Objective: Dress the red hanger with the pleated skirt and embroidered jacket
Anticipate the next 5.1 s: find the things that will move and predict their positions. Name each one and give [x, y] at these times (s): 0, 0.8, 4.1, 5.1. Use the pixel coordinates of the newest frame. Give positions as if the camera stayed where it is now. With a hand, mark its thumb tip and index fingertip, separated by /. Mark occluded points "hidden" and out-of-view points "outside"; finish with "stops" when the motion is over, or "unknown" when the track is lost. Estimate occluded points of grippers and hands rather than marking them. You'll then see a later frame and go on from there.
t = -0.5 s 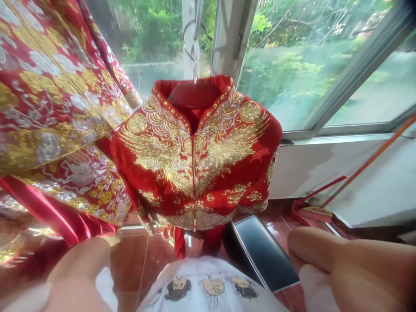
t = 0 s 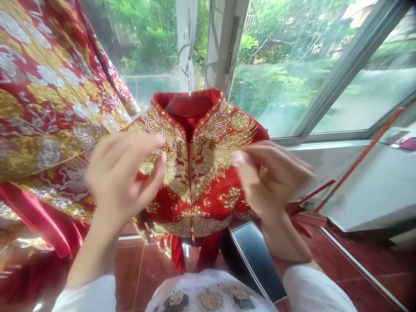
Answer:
red jacket with gold embroidery: [194, 169] [201, 165] [229, 257] [229, 257]
red pleated skirt: [198, 251] [198, 251] [192, 169] [192, 168]
left hand: [147, 166]/[158, 151] [134, 122]/[141, 120] [189, 224]/[188, 222] [194, 192]/[196, 175]

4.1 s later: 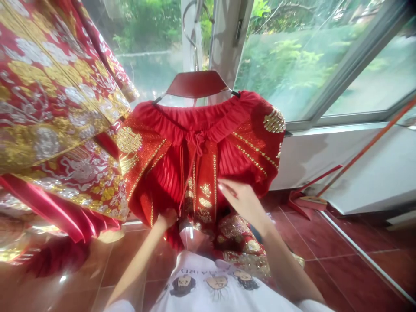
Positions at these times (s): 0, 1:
left hand: [195, 210]/[193, 209] [201, 179]/[203, 162]
right hand: [221, 185]/[215, 180] [214, 192]/[204, 194]

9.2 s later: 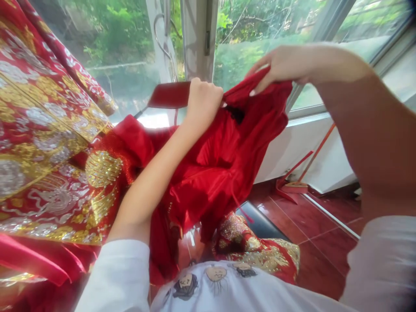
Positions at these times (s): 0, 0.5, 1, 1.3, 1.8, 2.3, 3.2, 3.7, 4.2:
red pleated skirt: [205, 169] [191, 183] [189, 178] [186, 176] [188, 179] [188, 176] [187, 181] [200, 169] [188, 162]
red hanger: [174, 94] [172, 95] [176, 96] [176, 96] [176, 96] [176, 96] [176, 96] [159, 95] hidden
right hand: [249, 95]/[244, 88] [212, 137]/[211, 118] [217, 103]/[221, 114] [226, 93]/[242, 106] [217, 107]/[223, 112] unknown

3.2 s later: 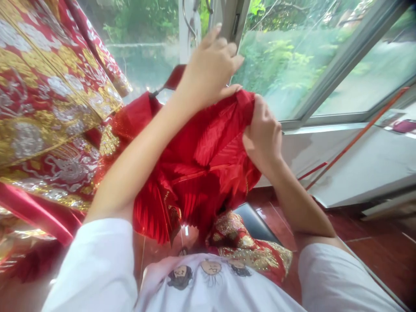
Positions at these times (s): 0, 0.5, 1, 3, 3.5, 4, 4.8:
red pleated skirt: [192, 169] [206, 160] [196, 152] [204, 155] [194, 163] [198, 161] [204, 161]
red hanger: [179, 78] [177, 75] hidden [194, 78] stops
left hand: [238, 89]/[229, 72] [238, 87]/[221, 93] unknown
right hand: [248, 124]/[248, 98] [301, 80]/[312, 83] [235, 105]/[229, 94] [300, 91]/[305, 93] [276, 94]/[267, 92] [261, 92]/[262, 107] [245, 134]/[254, 115]

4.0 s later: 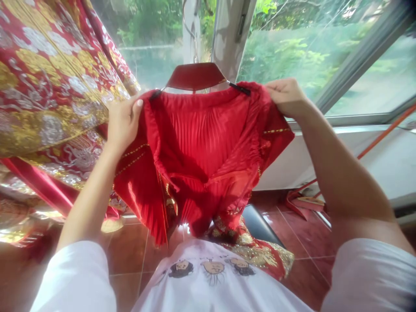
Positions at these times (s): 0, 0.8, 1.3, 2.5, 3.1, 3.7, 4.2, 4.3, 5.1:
red pleated skirt: [198, 156] [204, 156] [192, 155] [201, 147] [202, 150] [204, 144] [204, 144] [204, 144] [204, 149]
left hand: [139, 98]/[136, 120] [155, 98]/[141, 119] [148, 89]/[137, 114] [161, 187]/[161, 192] [196, 194]/[194, 194] [194, 195]/[194, 196] [194, 196]/[195, 202] [195, 197]/[195, 202] [194, 200]/[195, 205]
right hand: [260, 89]/[261, 104] [242, 129]/[252, 111] [221, 142]/[222, 131] [274, 167]/[258, 167] [196, 191]/[196, 189] [197, 191]/[199, 193] [198, 195]/[197, 201] [198, 195]/[198, 200] [194, 193]/[196, 201]

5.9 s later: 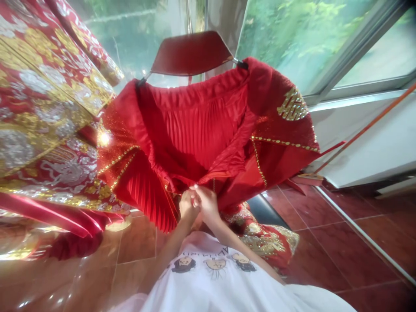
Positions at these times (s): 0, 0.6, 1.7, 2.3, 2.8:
right hand: [194, 185]/[191, 189] [198, 181]/[199, 184] [197, 177]/[208, 181] [193, 172]/[204, 184] [204, 181]/[210, 182]

